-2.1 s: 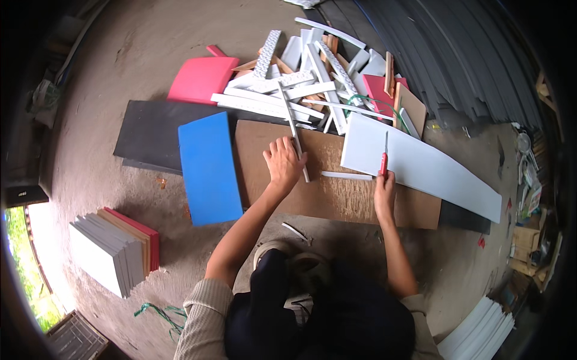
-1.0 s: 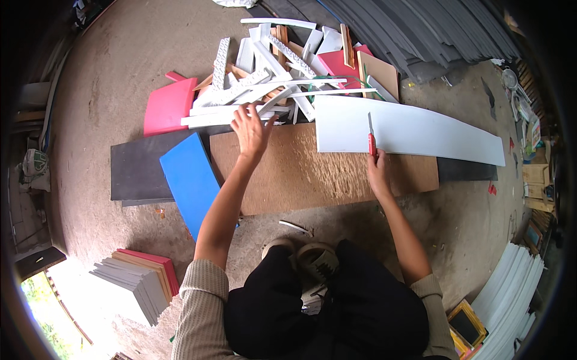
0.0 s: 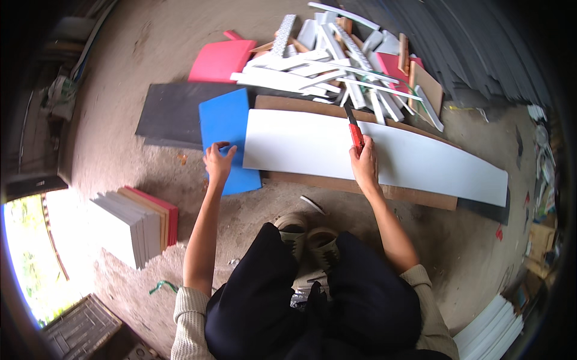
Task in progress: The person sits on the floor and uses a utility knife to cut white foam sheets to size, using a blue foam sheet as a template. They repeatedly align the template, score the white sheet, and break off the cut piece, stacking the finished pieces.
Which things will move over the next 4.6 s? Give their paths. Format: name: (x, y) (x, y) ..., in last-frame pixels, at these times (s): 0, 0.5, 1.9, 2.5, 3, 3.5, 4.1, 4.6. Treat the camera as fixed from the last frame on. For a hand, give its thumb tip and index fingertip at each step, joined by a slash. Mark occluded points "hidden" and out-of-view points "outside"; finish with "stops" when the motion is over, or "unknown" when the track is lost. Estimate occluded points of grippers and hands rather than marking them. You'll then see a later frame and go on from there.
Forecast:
blue foam template sheet: (229, 135) (198, 147) (315, 136) (322, 135) stops
red utility knife: (356, 134) (346, 144) (415, 143) (416, 147) stops
long white foam sheet: (379, 154) (356, 149) stops
left hand: (236, 151)/(222, 144) (164, 182)/(166, 182) (267, 111)/(268, 112) (277, 138)/(272, 124) stops
right hand: (355, 147)/(366, 137) (345, 164)/(360, 137) (413, 154)/(421, 142) (377, 145)/(388, 136) stops

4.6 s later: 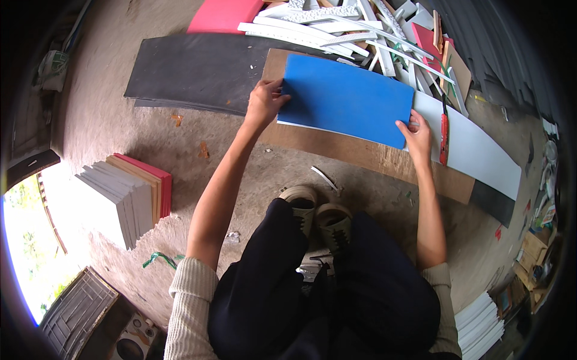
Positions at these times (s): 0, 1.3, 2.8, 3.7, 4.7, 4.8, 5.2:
red utility knife: (444, 132) (444, 132) (445, 121) (408, 121) (420, 132) (418, 127) (404, 130)
left hand: (287, 97)/(284, 78) (285, 126)/(293, 97) (386, 150)/(404, 109) (383, 148)/(399, 103) unknown
right hand: (398, 122)/(411, 111) (400, 124)/(407, 108) (435, 127)/(447, 120) (399, 104)/(402, 104) (409, 131)/(414, 129) (407, 115)/(413, 114) (399, 99)/(401, 101)

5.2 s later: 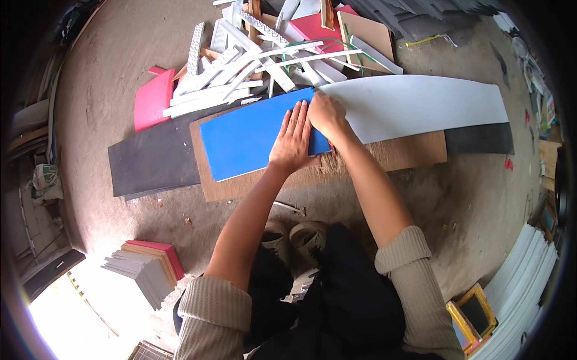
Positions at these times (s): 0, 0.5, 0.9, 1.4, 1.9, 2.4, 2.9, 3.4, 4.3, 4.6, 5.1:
blue foam template sheet: (259, 135) (259, 135) (254, 137) (172, 150) (163, 147) stops
red utility knife: (326, 130) (340, 188) (354, 203) (336, 140) (345, 130) (352, 121) (342, 128) (339, 131) (326, 148) (330, 149) (377, 179)
long white foam sheet: (385, 106) (385, 106) (385, 106) (385, 106) (385, 106) (363, 112) (363, 109) (363, 109) (360, 114) (365, 110) (430, 124)
left hand: (320, 156)/(309, 109) (321, 151)/(308, 108) (324, 152)/(321, 117) (218, 164)/(212, 152) (297, 120)/(287, 91) (316, 109)/(304, 91) (318, 113)/(317, 100) (319, 116)/(321, 101) (320, 132)/(323, 119) (319, 127)/(320, 112) (280, 91)/(273, 73)
right hand: (312, 103)/(317, 103) (330, 158)/(334, 155) (342, 163)/(347, 161) (332, 123)/(337, 121) (338, 122)/(344, 122) (346, 120)/(353, 124) (337, 126)/(342, 128) (335, 131)/(343, 135) (324, 143)/(329, 147) (324, 146)/(331, 151) (358, 169)/(362, 170)

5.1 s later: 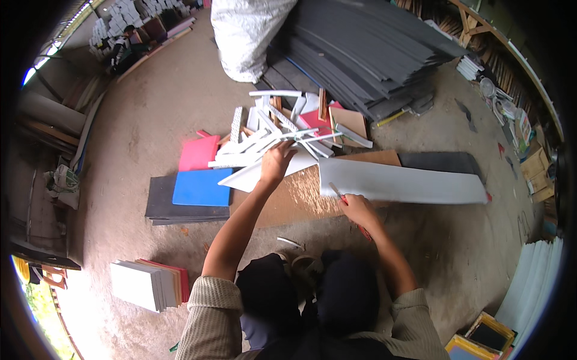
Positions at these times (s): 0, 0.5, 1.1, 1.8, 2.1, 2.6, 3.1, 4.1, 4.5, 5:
blue foam template sheet: (202, 187) (202, 187) (202, 187) (204, 187) (189, 191) (216, 206) (231, 199) (239, 201) stops
red utility knife: (348, 205) (333, 151) (288, 157) (289, 180) (280, 185) (274, 170) (284, 175) (287, 179) stops
white rectangular foam piece: (261, 172) (269, 157) (267, 126) (241, 173) (233, 184) (221, 210) (221, 210) (221, 210) (236, 182) (237, 182)
left hand: (291, 152)/(287, 142) (219, 144)/(212, 143) (247, 164)/(243, 157) (219, 202)/(211, 211) (194, 209)/(192, 208) (182, 221)/(186, 227) (178, 200)/(195, 193) (229, 198)/(213, 197) (239, 210)/(218, 208) (238, 210)/(220, 207)
right hand: (336, 201)/(340, 205) (315, 141)/(326, 147) (273, 148)/(281, 145) (285, 185)/(288, 180) (277, 192)/(280, 188) (269, 162)/(270, 164) (275, 171)/(278, 169) (290, 183)/(292, 172) (273, 197)/(273, 190) (273, 198)/(272, 192)

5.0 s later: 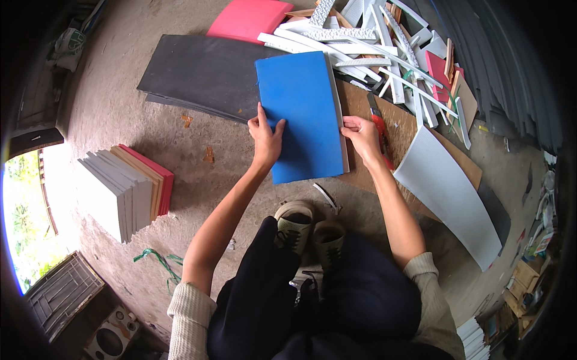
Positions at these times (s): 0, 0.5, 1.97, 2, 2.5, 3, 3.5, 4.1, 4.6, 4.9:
red utility knife: (379, 128) (379, 128) (379, 128) (379, 128) (372, 122) (345, 91) (348, 98) (353, 200) (363, 127) (339, 99)
white rectangular foam piece: (339, 114) (340, 115) (361, 111) (363, 110) hidden hidden hidden hidden hidden hidden
left hand: (282, 121)/(257, 104) (288, 122)/(261, 103) (276, 130)/(262, 106) (276, 130)/(261, 105) (310, 157)/(312, 94) (318, 157)/(316, 93) (319, 155)/(318, 93) (317, 150)/(314, 89) (321, 154)/(319, 92) (318, 155)/(315, 92)
right hand: (340, 129)/(341, 119) (343, 126)/(343, 117) (340, 128)/(339, 120) (340, 127)/(338, 119) (368, 134)/(383, 117) (336, 72)/(344, 73) (329, 80)/(334, 93) (346, 196)/(352, 190) (357, 109)/(361, 107) (326, 66)/(332, 67)

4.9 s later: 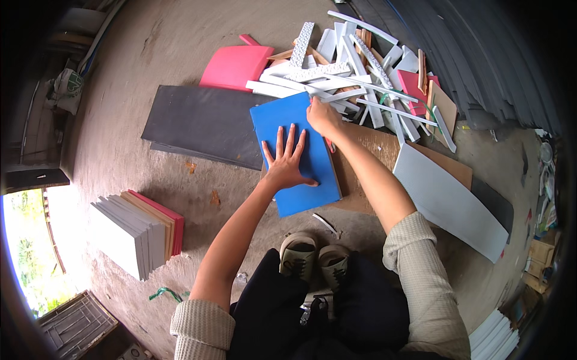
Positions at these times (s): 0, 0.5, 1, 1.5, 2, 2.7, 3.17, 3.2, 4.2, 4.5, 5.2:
blue foam template sheet: (296, 153) (296, 153) (296, 153) (296, 153) (292, 155) (264, 154) (229, 205) stops
red utility knife: (325, 133) (328, 129) (352, 211) (363, 233) (336, 157) (357, 152) (399, 148) (395, 149) (406, 142) (404, 144) (396, 152)
white rectangular foam piece: hidden hidden hidden hidden (326, 149) (326, 152) (339, 142) (338, 144) (349, 151) (348, 153) (344, 154)
left hand: (314, 187)/(304, 130) (314, 186)/(304, 130) (314, 183)/(304, 128) (312, 185)/(304, 130) (301, 155)/(289, 128) (288, 134)/(265, 118) (324, 78)/(311, 53) (323, 79)/(310, 54) (383, 109)/(383, 87) (383, 107)/(381, 92) (377, 116)/(382, 93)
right hand: (310, 104)/(316, 103) (312, 107)/(316, 113) (340, 192)/(346, 190) (347, 213)/(353, 214) (329, 147)/(335, 143) (343, 139)/(355, 131) (388, 142)/(399, 135) (386, 141)/(397, 137) (405, 150)/(414, 142) (403, 154)/(413, 145) (394, 158)/(400, 146)

